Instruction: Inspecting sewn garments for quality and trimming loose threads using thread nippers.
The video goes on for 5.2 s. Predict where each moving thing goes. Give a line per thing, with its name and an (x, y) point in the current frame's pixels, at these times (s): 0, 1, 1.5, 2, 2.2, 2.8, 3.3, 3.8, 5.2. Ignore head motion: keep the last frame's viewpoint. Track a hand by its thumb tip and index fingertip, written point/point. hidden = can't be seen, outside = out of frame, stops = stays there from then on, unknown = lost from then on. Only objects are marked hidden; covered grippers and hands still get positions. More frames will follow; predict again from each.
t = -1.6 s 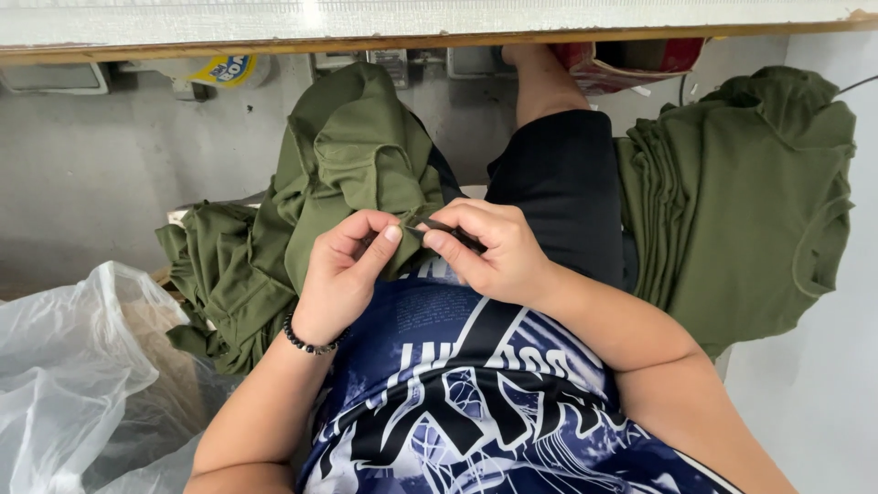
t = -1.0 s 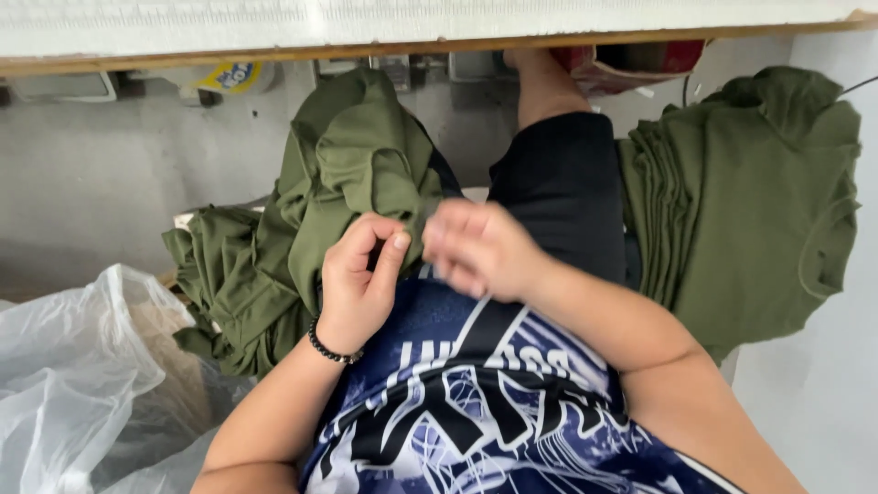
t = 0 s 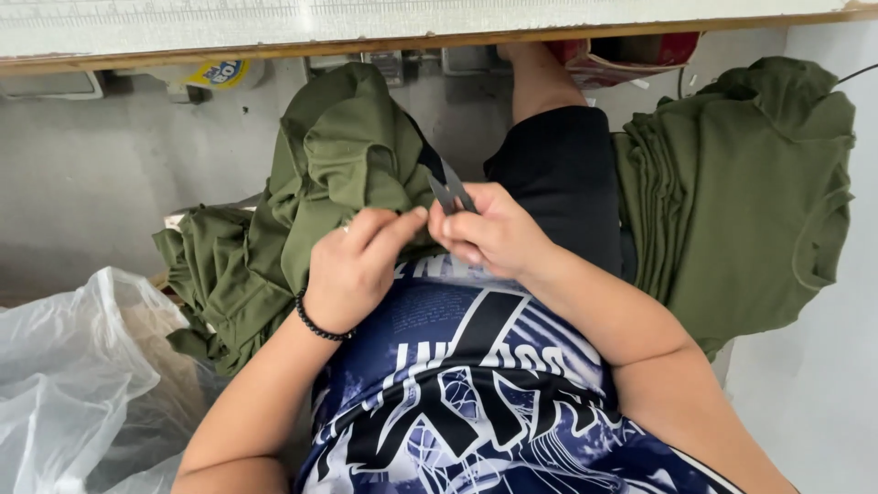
black thread nippers: (453, 195) (529, 90) (431, 236) (548, 59) (547, 55) (450, 216) (457, 202) (437, 239) hidden
left hand: (391, 234)/(419, 219) (381, 255)/(380, 237) (397, 265)/(374, 228) (397, 265)/(374, 244) (403, 270)/(398, 254) (411, 261)/(372, 190) (396, 251)/(393, 234) (395, 235)/(397, 227) (397, 243)/(398, 236)
right hand: (436, 227)/(438, 235) (501, 132)/(499, 130) (395, 252)/(402, 244) (518, 58)/(517, 71) (489, 77)/(500, 66) (411, 249)/(439, 232) (411, 225)/(441, 219) (424, 236)/(407, 220) (427, 235)/(413, 239)

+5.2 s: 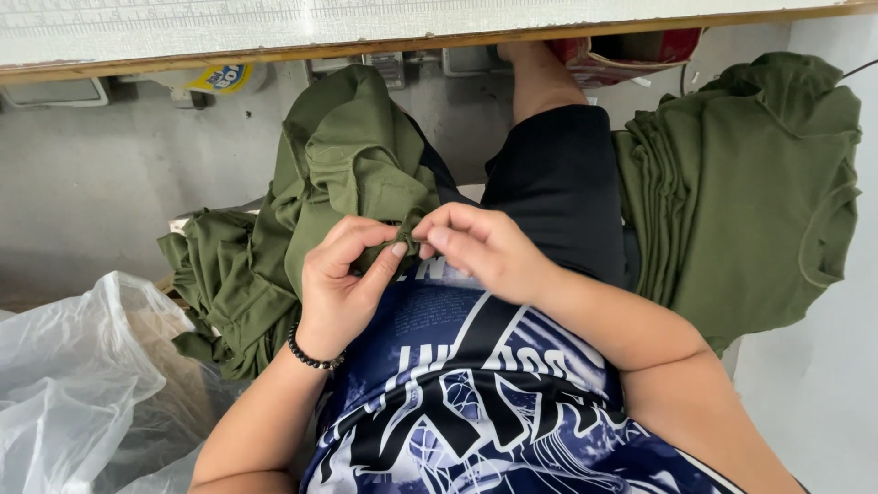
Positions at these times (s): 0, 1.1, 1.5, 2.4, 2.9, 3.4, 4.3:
black thread nippers: hidden (448, 244) (453, 243) (451, 226) (447, 185) (443, 172) (464, 141)
left hand: (400, 242)/(401, 234) (403, 237)/(403, 232) (409, 238)/(409, 235) (426, 234)/(424, 233) (398, 226)/(409, 224) (407, 249)/(406, 225) (388, 251)/(389, 243)
right hand: (430, 234)/(416, 238) (429, 240)/(417, 225) (430, 236)/(420, 233) (438, 219)/(433, 213) (423, 203)/(421, 204) (429, 198)/(431, 202) (451, 176)/(450, 179)

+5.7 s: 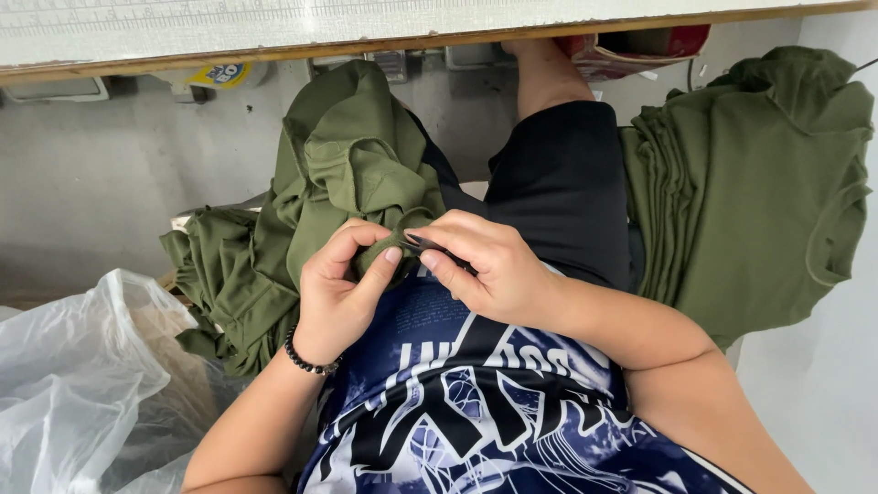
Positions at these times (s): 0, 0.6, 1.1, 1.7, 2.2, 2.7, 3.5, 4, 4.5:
black thread nippers: (439, 251) (452, 247) (463, 244) (460, 223) (463, 167) (478, 143) (518, 123) (530, 116) (536, 117)
left hand: (395, 247)/(395, 243) (406, 243)/(406, 240) (414, 248)/(407, 252) (391, 246)/(401, 249) (402, 260)/(398, 244) (395, 261)/(387, 262) (393, 257)/(379, 264) (395, 256)/(388, 255) (397, 261)/(390, 259)
right hand: (431, 249)/(410, 234) (420, 246)/(425, 277) (436, 236)/(429, 223) (417, 234)/(419, 244) (442, 200)/(440, 196) (456, 179)/(459, 179) (491, 154)/(498, 153) (504, 144)/(510, 143) (511, 143)/(517, 142)

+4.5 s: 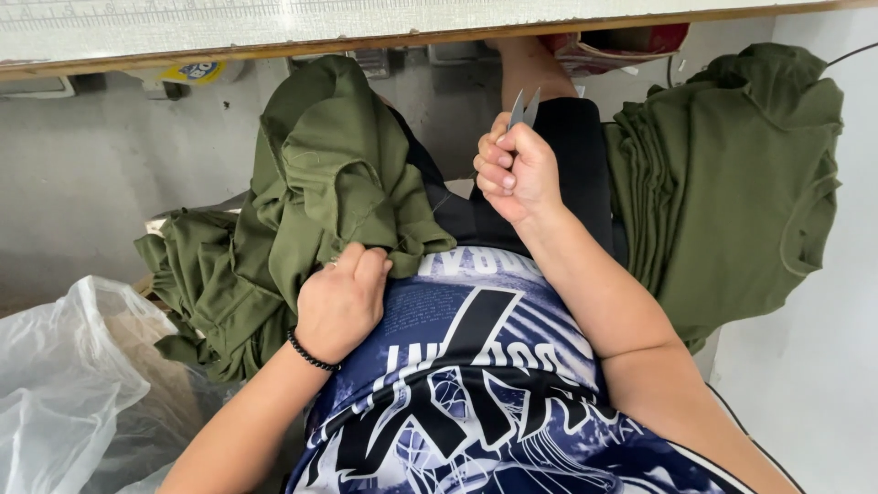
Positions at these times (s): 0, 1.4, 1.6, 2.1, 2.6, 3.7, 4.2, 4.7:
black thread nippers: (521, 115) (436, 222) (445, 223) outside (441, 219) (456, 168) (453, 198) (465, 204)
left hand: (384, 264)/(377, 261) (389, 250)/(383, 242) (394, 247)/(385, 239) (399, 263)/(379, 235) (386, 250)/(377, 246) (371, 263)/(372, 270) (408, 277)/(387, 261) (394, 270)/(400, 267)
right hand: (496, 142)/(503, 141) (400, 253)/(395, 243) (409, 230)/(415, 234) outside/(636, 22) (404, 263)/(411, 242) (413, 189)/(408, 196) (409, 220)/(406, 208) (430, 230)/(432, 224)

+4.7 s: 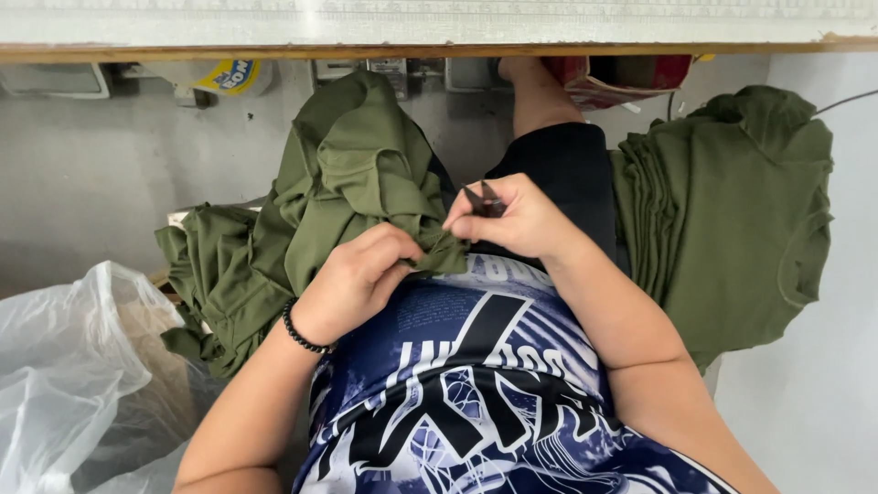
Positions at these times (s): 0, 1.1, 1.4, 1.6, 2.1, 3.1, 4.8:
olive green shirt: (359, 172) (361, 184) (362, 157) (376, 238) (367, 165) (363, 165) (355, 172)
black thread nippers: (484, 203) (478, 250) (480, 246) (481, 243) (484, 237) (489, 231) outside
left hand: (413, 262)/(419, 259) (390, 289)/(385, 283) (418, 252)/(408, 251) (463, 182)/(466, 144) (439, 270)/(432, 229) (427, 247)/(460, 218) (418, 246)/(418, 242)
right hand: (450, 226)/(452, 220) (449, 259)/(455, 255) (429, 278)/(423, 273) (442, 268)/(432, 259) (456, 254)/(468, 259) (459, 237)/(453, 239) outside/(641, 11)

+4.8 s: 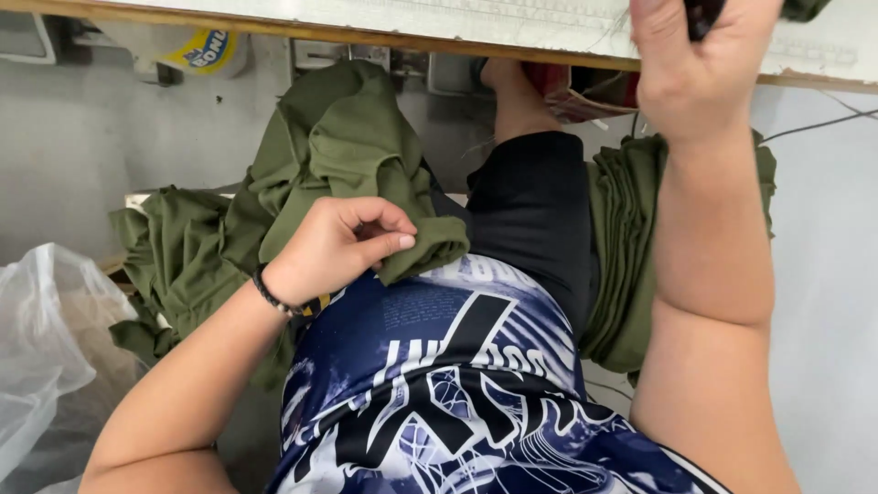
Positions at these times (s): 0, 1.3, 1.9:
olive green shirt: (350, 162) (317, 127) (342, 152)
black thread nippers: (701, 16) (434, 193) hidden
left hand: (410, 240)/(411, 236) (413, 175)/(418, 181) (400, 188)/(410, 166)
right hand: outside/(645, 26) (401, 218)/(410, 200) outside

